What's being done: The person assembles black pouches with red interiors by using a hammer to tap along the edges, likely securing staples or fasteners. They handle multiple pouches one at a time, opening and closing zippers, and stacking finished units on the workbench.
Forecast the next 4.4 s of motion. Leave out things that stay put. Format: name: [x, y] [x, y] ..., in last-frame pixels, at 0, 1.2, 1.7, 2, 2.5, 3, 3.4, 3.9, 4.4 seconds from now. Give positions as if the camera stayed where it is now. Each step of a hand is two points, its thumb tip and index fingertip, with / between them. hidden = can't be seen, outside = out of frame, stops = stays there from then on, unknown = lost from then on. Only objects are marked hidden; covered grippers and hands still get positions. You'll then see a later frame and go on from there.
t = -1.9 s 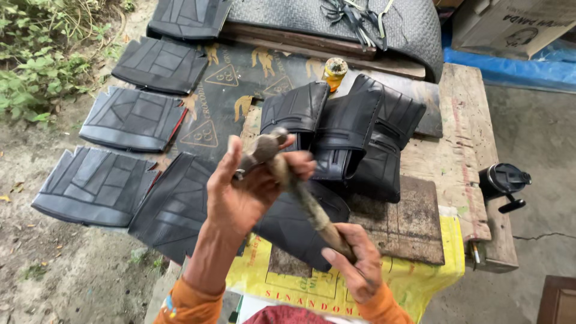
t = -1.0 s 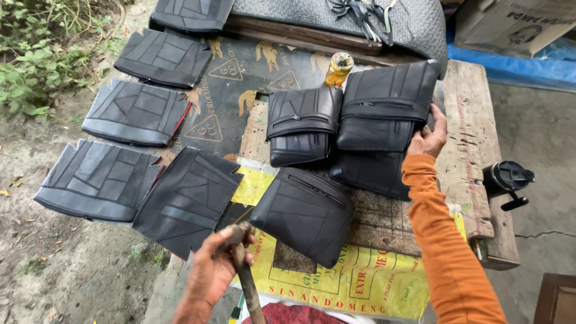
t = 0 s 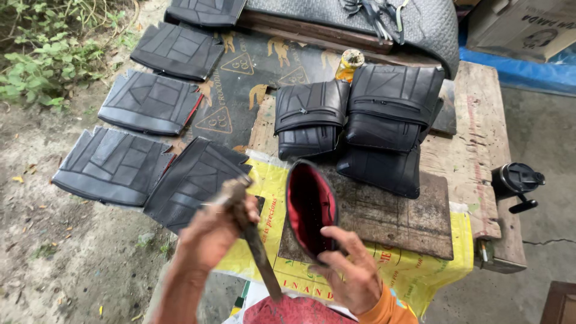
ball-peen hammer: [252, 232] [215, 174] [263, 169] [318, 236] [312, 218] [311, 217] [264, 225] [340, 174] [357, 184]
black pouch with red lining: [311, 212] [320, 219] [420, 209] [470, 205] [467, 206] [472, 210] [429, 221] [330, 233] [316, 232]
left hand: [226, 179]/[253, 180] [148, 136]/[238, 100] [217, 136]/[257, 123] [376, 249]/[361, 227] [358, 251]/[367, 209] [357, 253]/[367, 213] [268, 279]/[305, 189] [348, 195]/[393, 140] [350, 194]/[378, 169]
right hand: [310, 265]/[321, 254] [327, 288]/[328, 266] [418, 279]/[419, 264] [472, 280]/[465, 261] [479, 283]/[464, 271] [479, 286]/[462, 282] [429, 303]/[425, 288] [325, 273]/[329, 258] [309, 271]/[314, 256]

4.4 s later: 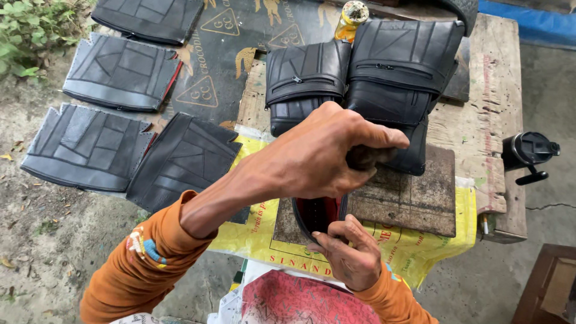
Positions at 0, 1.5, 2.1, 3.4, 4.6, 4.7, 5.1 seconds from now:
ball-peen hammer: [364, 157] [342, 133] [354, 157] [351, 141] [329, 151] [330, 151] [317, 141]
black pouch with red lining: [320, 214] [334, 183] [319, 164] [345, 172] [348, 193] [349, 194] [346, 185]
left hand: [357, 169]/[388, 140] [357, 148]/[369, 124] [362, 178]/[381, 144] [357, 160]/[376, 130] [337, 167]/[353, 137] [335, 167]/[352, 136] [325, 160]/[341, 131]
right hand: [313, 247]/[319, 232] [353, 215]/[349, 203] [361, 210]/[355, 200] [364, 202]/[363, 194] [379, 233]/[366, 224] [381, 235]/[368, 226] [380, 230]/[368, 224]

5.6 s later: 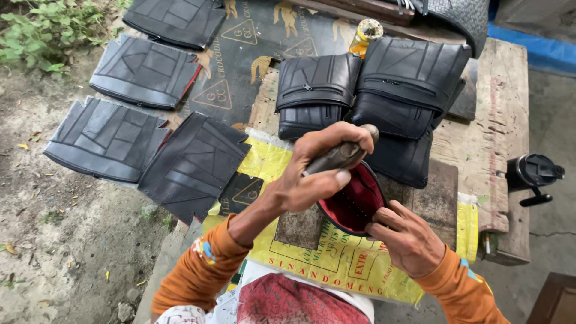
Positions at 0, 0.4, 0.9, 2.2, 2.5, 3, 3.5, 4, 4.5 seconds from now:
ball-peen hammer: [340, 157] [340, 162] [362, 176] [244, 192] [266, 193] [300, 204] [315, 209] [305, 205] [274, 222]
black pouch with red lining: [353, 198] [355, 199] [358, 200] [304, 26] stops
black pouch with red lining: [318, 83] [318, 83] [318, 83] [318, 83] [318, 83] [320, 91] [339, 96] [338, 87] [336, 128]
black pouch with red lining: [309, 121] [309, 121] [309, 121] [309, 121] [309, 121] [293, 127] [305, 138] [307, 134] [291, 151]
left hand: [343, 178]/[361, 150] [345, 182]/[363, 155] [361, 193]/[382, 164] [195, 198]/[212, 167] [226, 171]/[242, 152] [269, 161]/[283, 148] [288, 170]/[302, 149] [283, 169]/[302, 143] [284, 194]/[292, 178]
right hand: [380, 238]/[370, 230] [385, 240]/[371, 229] [385, 234]/[373, 224] [337, 58]/[349, 30] [323, 111]/[332, 50] [338, 78]/[345, 63] [373, 103]/[386, 77] [371, 94]/[384, 67] [364, 114]/[392, 85]

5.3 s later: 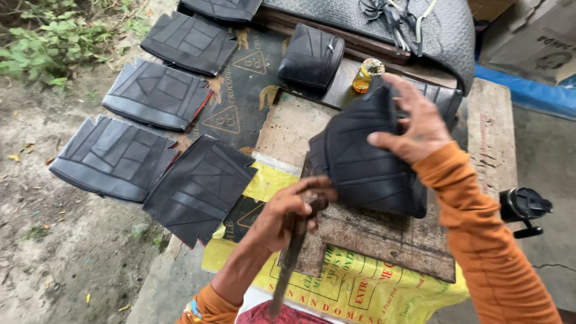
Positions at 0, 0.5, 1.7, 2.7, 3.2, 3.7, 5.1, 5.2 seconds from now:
ball-peen hammer: [295, 241] [322, 237] [261, 201] [344, 193] [341, 180] [344, 193] [373, 194] [373, 201]
black pouch with red lining: [369, 148] [479, 123] [355, 217] [350, 233] [346, 227] [357, 226] [342, 202] [339, 207]
black pouch with red lining: [320, 157] [349, 146] [306, 119] stops
left hand: [301, 207]/[324, 180] [295, 191]/[314, 167] [279, 209]/[299, 138] [358, 203]/[378, 174] [344, 194]/[366, 165] [347, 210]/[375, 176] [375, 212]/[396, 184] [374, 214]/[396, 186]
right hand: [371, 140]/[386, 76] [476, 119]/[527, 43] [379, 253]/[378, 241] [379, 264]/[368, 251] [384, 259]/[371, 246] [383, 253]/[372, 244] [371, 241]/[373, 229] [369, 244]/[372, 232]

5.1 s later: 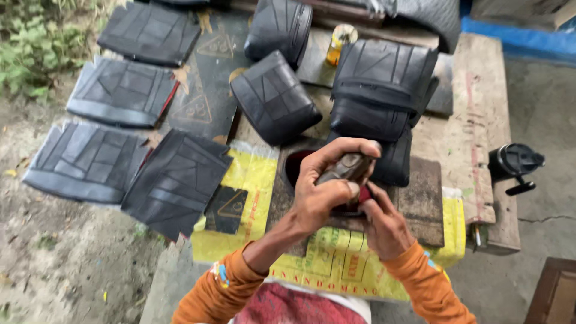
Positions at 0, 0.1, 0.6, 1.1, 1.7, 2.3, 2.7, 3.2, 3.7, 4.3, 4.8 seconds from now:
ball-peen hammer: [347, 169] [346, 176] [334, 182] [325, 183] [309, 177] [331, 187] [321, 191] [304, 188] [307, 187] [208, 195] [309, 207]
black pouch with red lining: [324, 180] [322, 186] [330, 198] [346, 211] [344, 208] [348, 210] [352, 206] [345, 206] [345, 207] [344, 194] [408, 162]
left hand: [349, 187]/[369, 156] [348, 189]/[369, 158] [333, 195]/[354, 164] [322, 198]/[346, 170] [309, 196]/[331, 167] [329, 203]/[353, 176] [322, 205]/[344, 174] [303, 202]/[324, 171] [308, 204]/[329, 171] [212, 216]/[210, 183] [329, 278]/[350, 258]
right hand: [359, 215]/[359, 204] [357, 219]/[357, 206] [362, 223]/[360, 213] [372, 228]/[368, 216] [380, 234]/[370, 213] [353, 244]/[345, 234] [353, 241]/[345, 232] [347, 244]/[342, 235] [346, 245]/[342, 236] [352, 229]/[361, 217] [447, 185]/[477, 172]

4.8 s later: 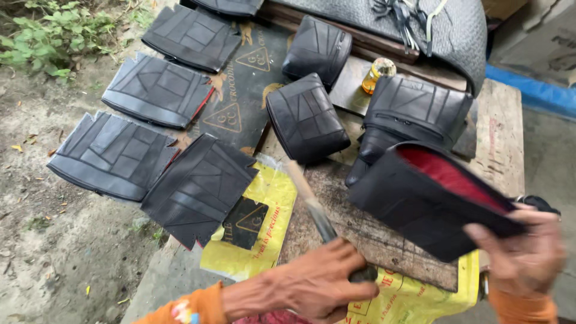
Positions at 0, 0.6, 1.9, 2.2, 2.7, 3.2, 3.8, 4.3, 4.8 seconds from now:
ball-peen hammer: [326, 229] [321, 210] [323, 245] stops
black pouch with red lining: [317, 51] [317, 51] [307, 11] [261, 37] [294, 192] [313, 224] [299, 194] [290, 185] [308, 174]
black pouch with red lining: [432, 200] [435, 109] [441, 62] [408, 82] [412, 208] [423, 221] [416, 217] [411, 206] [396, 208]
left hand: [342, 308]/[367, 291] [343, 276]/[357, 267] [280, 15]/[280, 4] [231, 67]/[247, 54] [248, 223]/[277, 206] [271, 241]/[288, 217] [292, 231]/[271, 195] [251, 203]/[243, 180] [270, 205]/[261, 172]
right hand: [471, 230]/[503, 222] [477, 116]/[509, 114] [484, 74]/[511, 70] [466, 85]/[478, 83] [459, 206]/[473, 197] [466, 220]/[483, 210] [455, 218]/[478, 209] [462, 207]/[474, 194] [429, 201]/[433, 183]

